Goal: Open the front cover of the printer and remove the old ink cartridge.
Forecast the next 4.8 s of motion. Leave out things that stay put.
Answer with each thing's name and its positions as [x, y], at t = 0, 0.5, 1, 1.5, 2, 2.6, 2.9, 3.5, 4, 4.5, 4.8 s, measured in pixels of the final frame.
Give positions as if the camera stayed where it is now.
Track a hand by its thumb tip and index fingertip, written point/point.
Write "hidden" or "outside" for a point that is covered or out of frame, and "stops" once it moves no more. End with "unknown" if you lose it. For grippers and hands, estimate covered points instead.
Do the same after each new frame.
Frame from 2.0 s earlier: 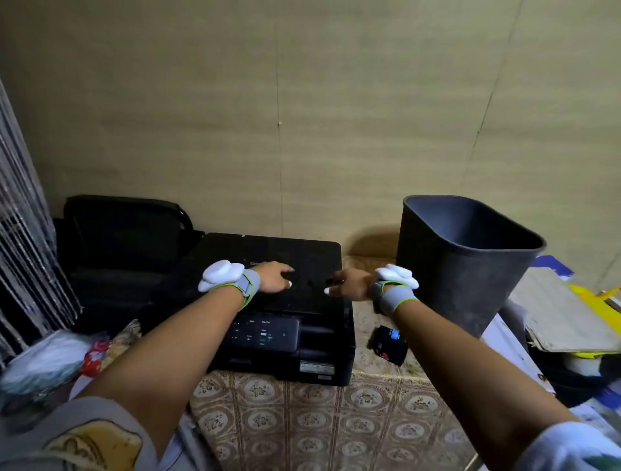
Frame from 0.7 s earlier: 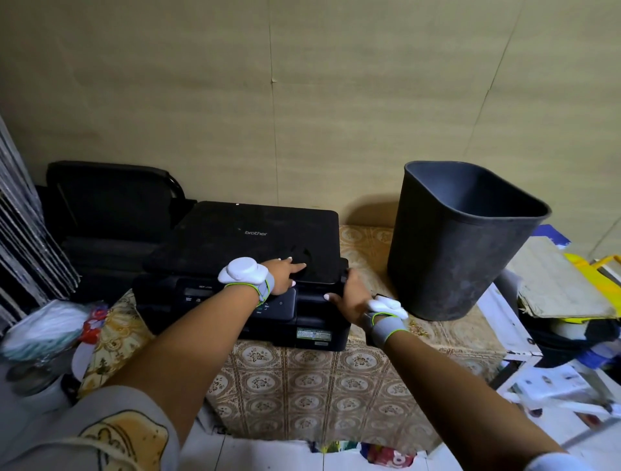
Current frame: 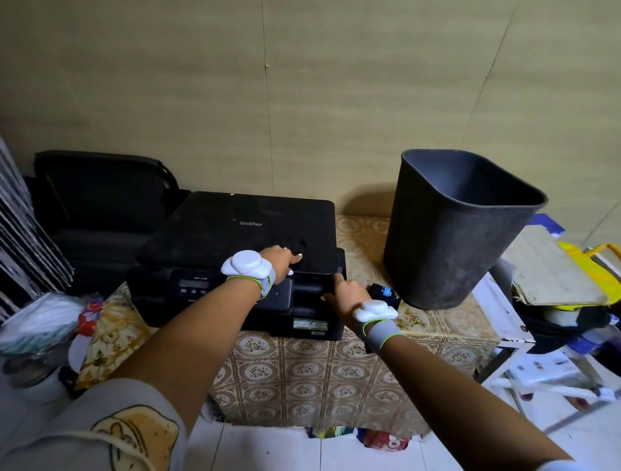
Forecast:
black printer ink cover: [315, 312] [316, 312] [315, 312] [316, 312] [316, 312] [315, 317] [315, 321] [312, 354] [313, 364] stops
right hand: [326, 294]/[335, 281] [322, 293]/[335, 279] [322, 291]/[335, 278] [321, 297]/[334, 276] [332, 312]/[335, 288] [323, 308]/[338, 304] [326, 314]/[333, 306] [329, 373]/[328, 363] [337, 364]/[333, 363] [321, 306]/[340, 319] [320, 308]/[340, 315]

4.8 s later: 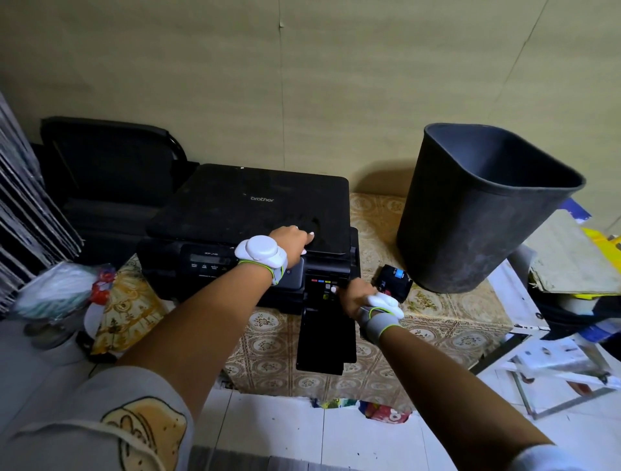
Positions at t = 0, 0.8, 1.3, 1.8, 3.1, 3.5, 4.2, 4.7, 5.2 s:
large black ink cartridge: [340, 297] [339, 293] [337, 294] [337, 294] [342, 296] [345, 303] [374, 277] [345, 214] [319, 217]
left hand: [299, 246]/[310, 229] [300, 246]/[310, 229] [301, 245]/[311, 228] [301, 246]/[311, 227] [300, 246]/[311, 228] [300, 246]/[310, 229] [296, 248]/[308, 232] [285, 256]/[307, 237] [292, 253]/[305, 238]
right hand: [331, 287]/[351, 295] [333, 294]/[349, 292] [333, 293]/[343, 297] [330, 297]/[342, 300] [327, 305]/[358, 304] [329, 316]/[360, 315] [364, 284]/[392, 274] [335, 221]/[362, 221] [328, 219]/[340, 215]

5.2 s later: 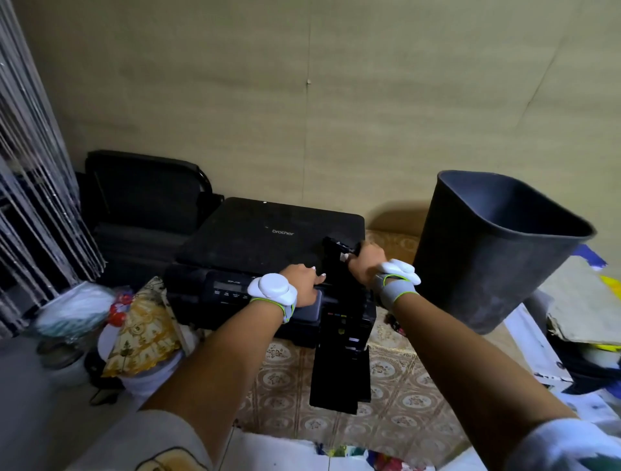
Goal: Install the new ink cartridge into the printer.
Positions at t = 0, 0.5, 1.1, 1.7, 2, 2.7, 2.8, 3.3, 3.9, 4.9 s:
ink cartridge with yellow label: [342, 329] [342, 329] [342, 329] [342, 329] [342, 329] [342, 329] [342, 329] [343, 331] [340, 329] [357, 337]
right hand: [346, 254]/[357, 251] [347, 265]/[369, 251] [352, 314]/[376, 325] [345, 316]/[375, 330] [344, 318]/[377, 329] [343, 320]/[376, 328] [342, 321]/[374, 329] [342, 327]/[373, 334] [340, 327]/[350, 331] [351, 352]/[364, 346]

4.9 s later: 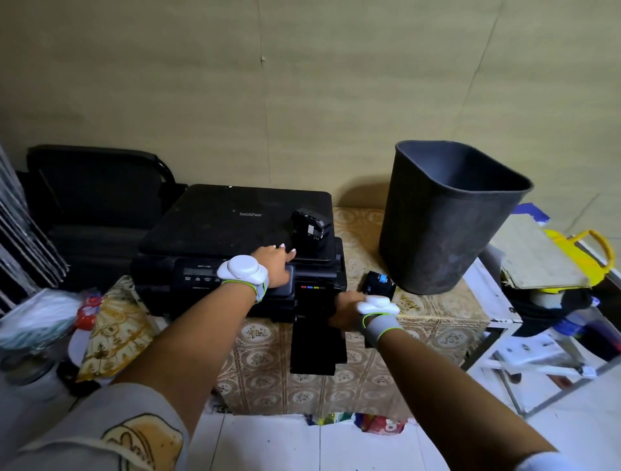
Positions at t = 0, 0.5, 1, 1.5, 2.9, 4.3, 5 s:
ink cartridge with yellow label: [330, 305] [332, 251] [283, 232] [273, 238] stops
left hand: [282, 267]/[294, 247] [277, 262]/[287, 241] [262, 237]/[257, 208] [263, 230]/[268, 219] [370, 247]/[384, 230] [368, 285]/[371, 266] [366, 283]/[371, 258]
right hand: [325, 319]/[337, 313] [325, 265]/[334, 260] [291, 243]/[300, 235] [285, 244]/[290, 234] [392, 282]/[395, 276] [376, 298]/[382, 278] [376, 303]/[389, 278]

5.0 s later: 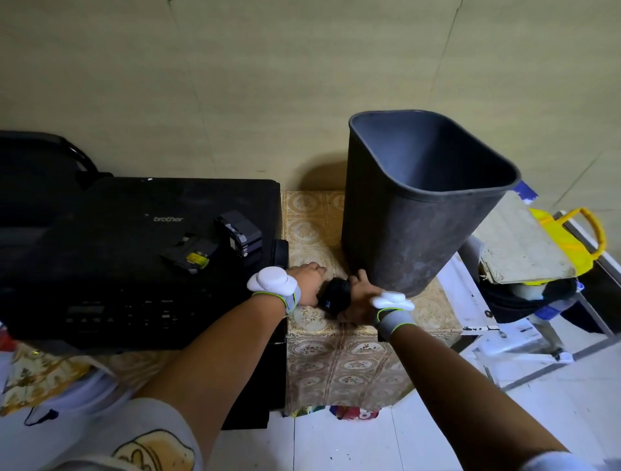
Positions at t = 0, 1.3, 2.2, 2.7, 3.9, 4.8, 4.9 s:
ink cartridge with cyan label: [334, 294] [273, 346] [253, 346] [252, 348] [248, 341] [250, 347] [249, 348]
left hand: [316, 297]/[325, 263] [258, 369]/[278, 319] [234, 358]/[229, 350] [229, 354]/[227, 339] [230, 349]/[227, 332] [232, 339]/[235, 333] [228, 336]/[230, 329]
right hand: [327, 323]/[347, 285] [282, 377]/[290, 351] [259, 361]/[264, 353] [256, 355]/[264, 339] [259, 340]/[258, 330] [262, 352]/[264, 339] [260, 352]/[262, 335]

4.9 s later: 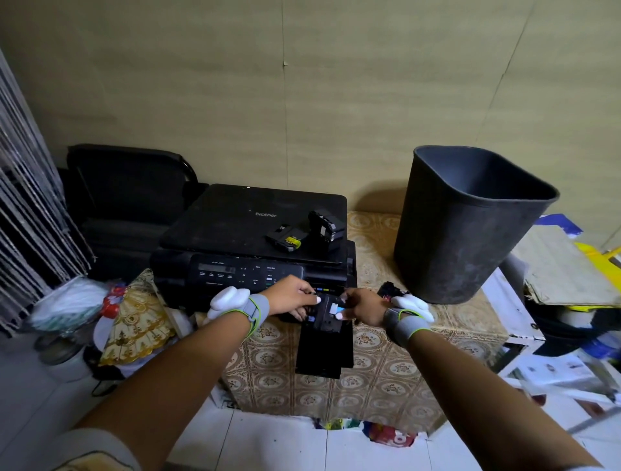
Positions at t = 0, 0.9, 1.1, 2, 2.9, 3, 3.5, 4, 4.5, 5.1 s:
ink cartridge with cyan label: [328, 314] [327, 305] stops
left hand: [316, 299]/[313, 298] [311, 318]/[316, 308] [310, 312]/[310, 297] [305, 271]/[320, 254] [314, 268]/[326, 253] [313, 269]/[325, 254] [316, 264]/[326, 254] [324, 267]/[325, 258] [321, 262]/[318, 261] [320, 263]/[319, 263]
right hand: [336, 318]/[338, 305] [340, 315]/[344, 301] [339, 316]/[349, 302] [316, 323]/[333, 319] [315, 314]/[332, 314] [314, 313]/[331, 312] [317, 307]/[330, 309] [325, 305]/[332, 305] [331, 307]/[332, 309] [328, 308]/[332, 312]

